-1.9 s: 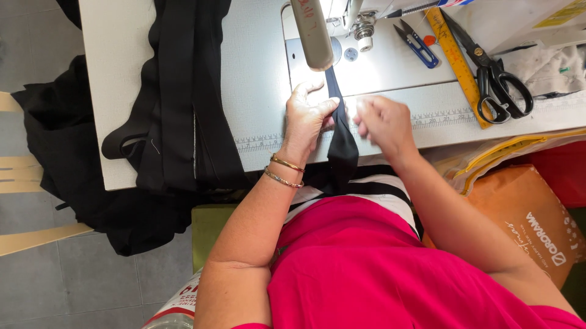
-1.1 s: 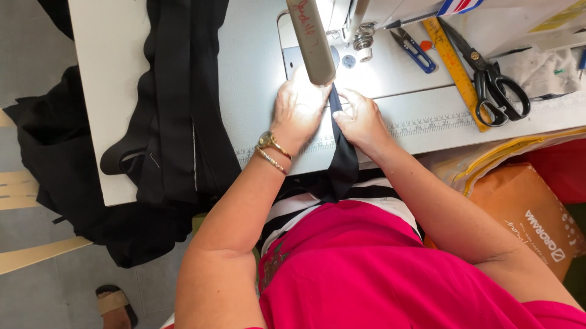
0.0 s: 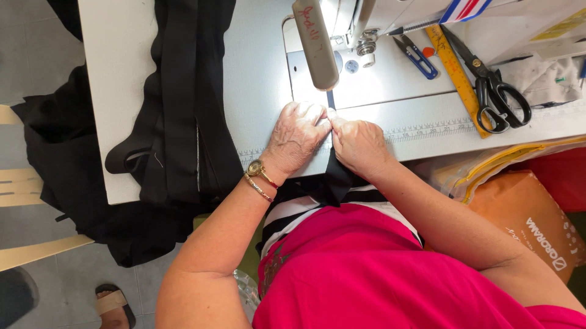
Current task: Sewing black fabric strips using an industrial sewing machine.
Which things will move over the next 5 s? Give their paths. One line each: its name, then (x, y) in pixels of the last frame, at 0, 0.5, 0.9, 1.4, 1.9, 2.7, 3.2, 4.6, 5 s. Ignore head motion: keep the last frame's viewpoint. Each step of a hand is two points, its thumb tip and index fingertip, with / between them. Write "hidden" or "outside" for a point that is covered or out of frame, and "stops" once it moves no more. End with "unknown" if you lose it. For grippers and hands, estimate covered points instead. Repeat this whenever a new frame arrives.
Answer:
black fabric strip: (337, 172) (338, 163) (340, 146) (339, 137) (343, 146) (348, 153) (339, 158) (342, 157) (333, 148)
left hand: (326, 127)/(324, 129) (327, 108)/(317, 113) (318, 93)/(309, 92) (316, 108)/(316, 92) (334, 106)/(316, 91) (327, 118)/(320, 124) (336, 112)/(330, 113) (327, 104)/(318, 109) (321, 91)/(317, 95)
right hand: (333, 130)/(340, 137) (336, 109)/(345, 121) (332, 92)/(338, 100) (340, 147)/(347, 119) (353, 150)/(347, 129) (342, 113)/(341, 107) (339, 117)/(338, 99) (335, 106)/(343, 117) (332, 106)/(337, 92)

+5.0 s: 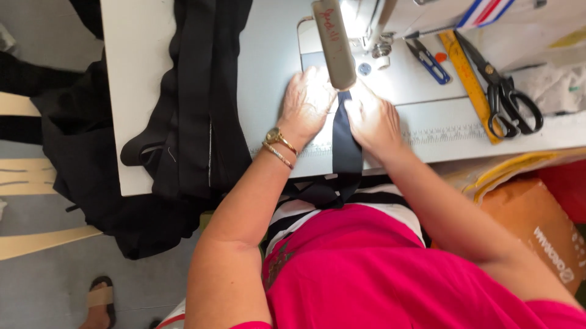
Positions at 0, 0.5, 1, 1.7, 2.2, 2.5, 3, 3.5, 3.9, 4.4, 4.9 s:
black fabric strip: (346, 148) (360, 140) (356, 145) (357, 147) (354, 151) (351, 154) (349, 159) (348, 163) (346, 158) (347, 147) (350, 148)
left hand: (337, 92)/(333, 95) (342, 102)/(337, 92) (352, 103)/(338, 92) (357, 120)/(346, 111) (340, 95)/(347, 87) (349, 111)/(355, 102) (344, 121)/(348, 119) (340, 123)/(338, 127) (339, 116)/(334, 121) (338, 89)/(332, 92) (343, 102)/(346, 90)
right hand: (347, 107)/(352, 94) (358, 129)/(359, 122) (367, 135)/(362, 115) (349, 107)/(350, 101) (348, 115)/(352, 94) (351, 113)/(352, 99) (353, 121)/(349, 107) (346, 124)/(352, 128) (347, 119)/(355, 127) (345, 91)/(353, 100) (350, 120)/(363, 95)

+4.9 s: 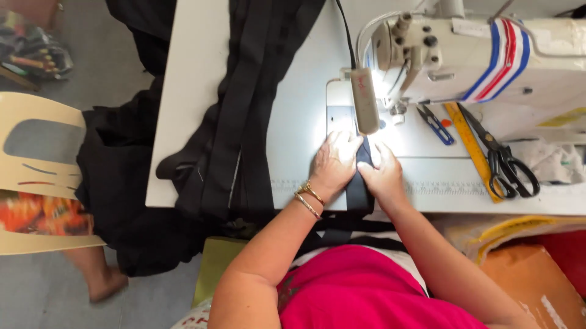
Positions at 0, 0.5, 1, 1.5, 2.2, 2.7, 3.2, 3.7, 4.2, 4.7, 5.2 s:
black fabric strip: (360, 187) (372, 188) (369, 187) (364, 189) (358, 198) (357, 198) (355, 184) (354, 184) (365, 191) (365, 191) (369, 198)
left hand: (357, 147)/(360, 137) (362, 145)/(352, 130) (364, 157)/(355, 145) (358, 138)/(357, 140) (356, 160)/(357, 160) (354, 161)/(352, 164) (355, 138)/(351, 142) (349, 145)/(356, 140) (363, 147)/(351, 128) (362, 164)/(347, 145) (362, 139)/(359, 145)
right hand: (362, 162)/(375, 143) (375, 176)/(378, 155) (375, 154)/(374, 154) (368, 159)/(366, 144) (363, 162)/(366, 168) (358, 165)/(366, 175) (357, 144)/(364, 154) (359, 180)/(373, 156) (379, 188)/(371, 171) (365, 159)/(361, 148) (365, 163)/(368, 144)

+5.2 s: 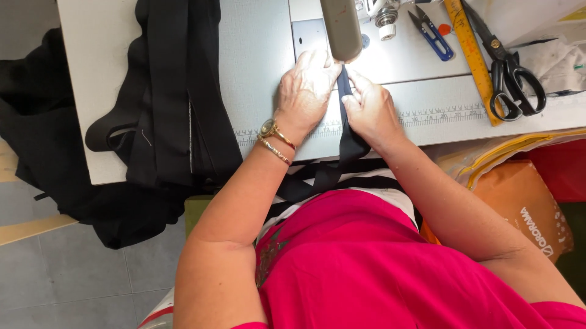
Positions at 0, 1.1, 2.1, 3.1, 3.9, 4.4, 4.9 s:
black fabric strip: (351, 142) (346, 151) (335, 136) (345, 127) (355, 132) (348, 136) (349, 122)
left hand: (338, 67)/(334, 76) (332, 99)/(327, 104) (317, 86)/(332, 66) (339, 87)/(325, 64) (347, 116)/(334, 99) (342, 120)/(327, 94) (329, 83)/(323, 72)
right hand: (344, 99)/(346, 72) (340, 105)/(348, 114) (343, 117)/(352, 85) (366, 109)/(361, 116) (346, 95)/(344, 89) (349, 108)/(347, 92) (351, 97)/(349, 90)

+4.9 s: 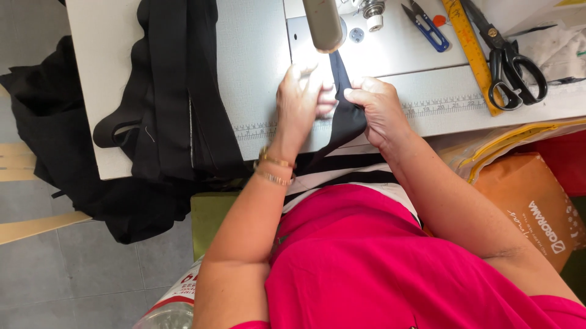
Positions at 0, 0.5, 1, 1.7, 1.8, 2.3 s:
black fabric strip: (347, 119) (339, 126) (339, 140) (336, 146) (336, 146) (333, 137)
left hand: (324, 81)/(319, 71) (335, 76)/(330, 72) (337, 88)/(334, 85) (321, 98)/(325, 100) (319, 97)/(324, 100) (325, 77)/(320, 84)
right hand: (348, 94)/(347, 88) (345, 104)/(342, 83) (341, 108)/(341, 72) (333, 105)/(345, 111) (331, 106)/(344, 111) (332, 89)/(343, 94)

